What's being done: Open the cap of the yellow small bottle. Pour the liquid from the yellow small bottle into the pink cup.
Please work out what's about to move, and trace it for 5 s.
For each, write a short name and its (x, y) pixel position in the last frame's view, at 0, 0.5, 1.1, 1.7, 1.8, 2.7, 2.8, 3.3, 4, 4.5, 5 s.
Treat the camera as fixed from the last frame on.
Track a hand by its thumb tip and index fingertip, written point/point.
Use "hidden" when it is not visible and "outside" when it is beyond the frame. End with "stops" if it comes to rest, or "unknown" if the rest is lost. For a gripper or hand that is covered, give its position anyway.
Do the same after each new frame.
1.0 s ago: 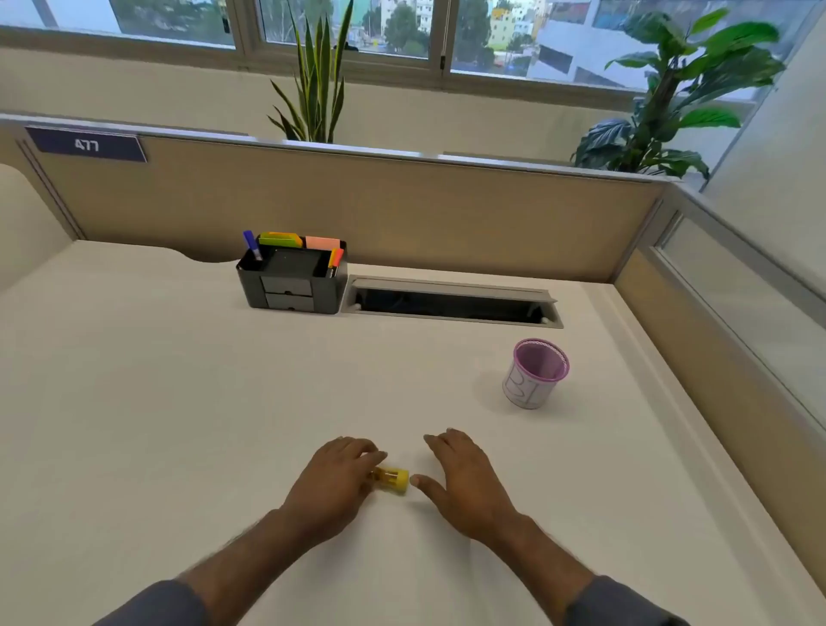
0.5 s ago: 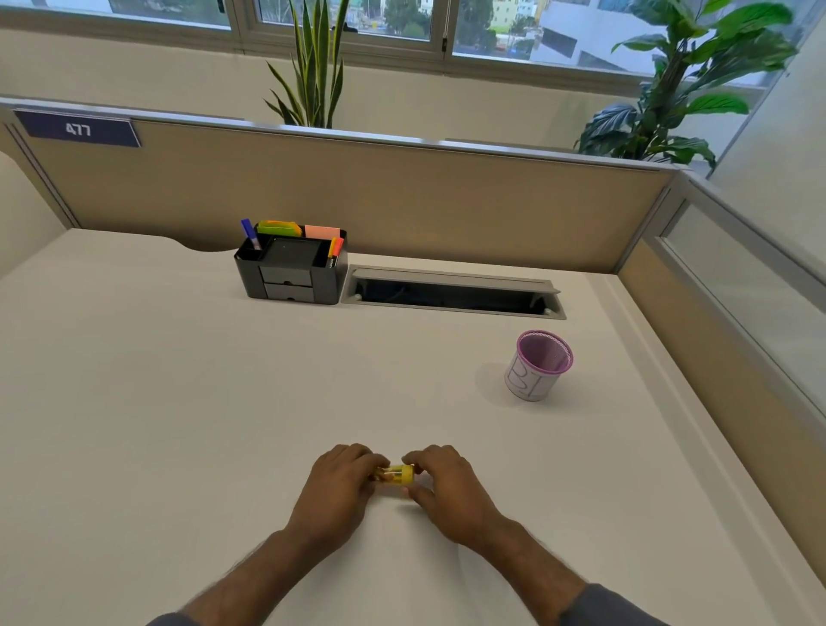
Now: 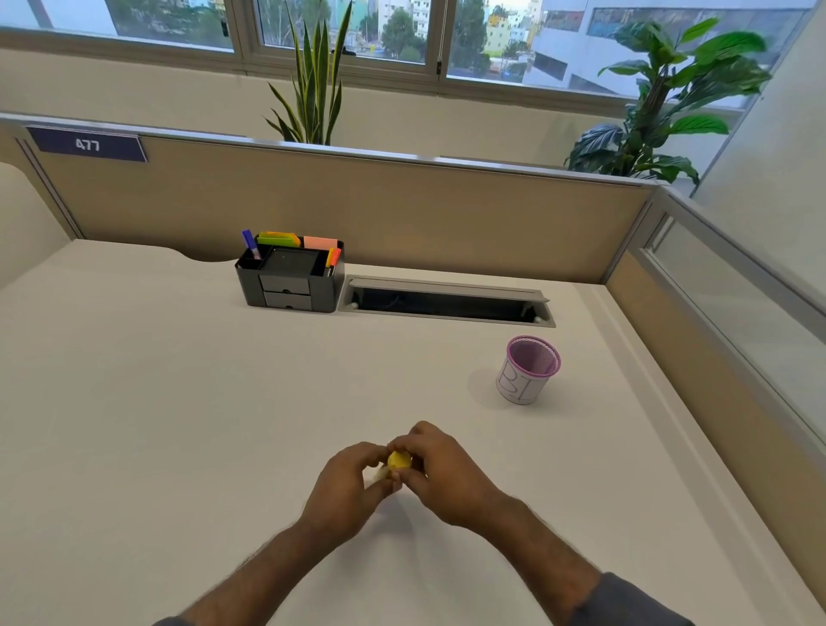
small translucent yellow bottle: (383, 471) (392, 467) (390, 469) (389, 463) (387, 463) (372, 460) (375, 454) (414, 422) (544, 358) (560, 355) (561, 358)
yellow bottle cap: (399, 459) (405, 457) (412, 457) (426, 450) (427, 455) (402, 480) stops
left hand: (401, 476)/(403, 461) (403, 476)/(411, 471) (407, 477)/(413, 467) (392, 477)/(394, 457) (389, 477)/(391, 455) (381, 471)/(379, 451) (384, 465)/(382, 446) (408, 432)/(398, 408) (378, 454)/(361, 410) stops
right hand: (394, 461)/(384, 447) (399, 460)/(396, 457) (402, 465)/(403, 456) (418, 466)/(422, 445) (420, 469)/(421, 443) (395, 487)/(408, 446) (397, 483)/(413, 436) (416, 441)/(418, 427) (543, 378)/(546, 362) (561, 361)/(563, 355) (562, 362)/(569, 350)

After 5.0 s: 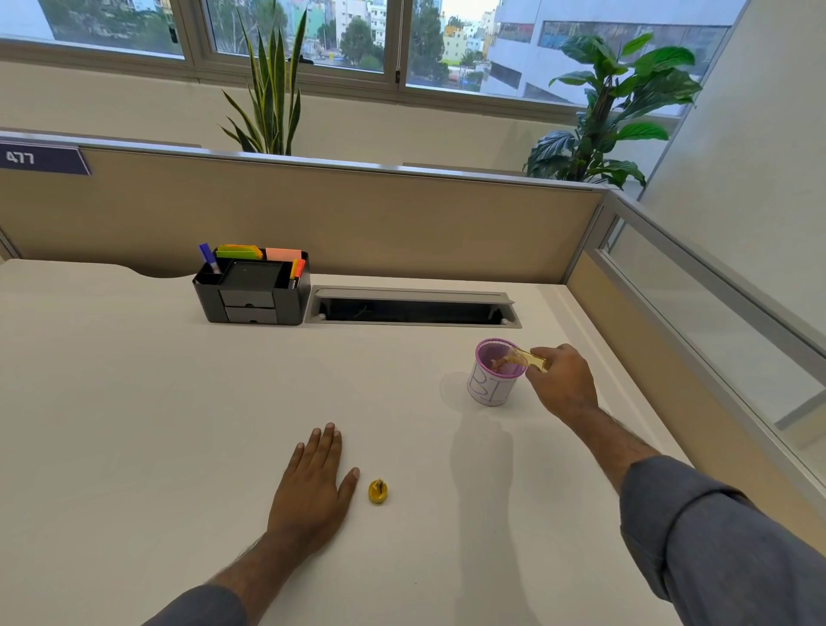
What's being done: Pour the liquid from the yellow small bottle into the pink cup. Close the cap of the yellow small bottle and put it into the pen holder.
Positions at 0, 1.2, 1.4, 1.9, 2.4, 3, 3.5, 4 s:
small translucent yellow bottle: (527, 359) (512, 351) (500, 359) (470, 371) (416, 393) (401, 403) (407, 395) (411, 397)
yellow bottle cap: (377, 492) (377, 492) (377, 492) (368, 445) (356, 396) (373, 405) (378, 397) (385, 402)
left hand: (352, 466)/(330, 425) (381, 489)/(372, 451) (393, 509)/(382, 473) (373, 453)/(368, 434) (362, 410)/(364, 385) (375, 414)/(379, 392) (380, 413)/(381, 378) (385, 416)/(386, 381)
right hand: (527, 363)/(534, 350) (518, 362)/(508, 356) (507, 372)/(496, 363) (478, 388)/(467, 379) (437, 397)/(429, 392) (424, 392)/(412, 390) (426, 371)/(414, 395) (428, 367)/(420, 399)

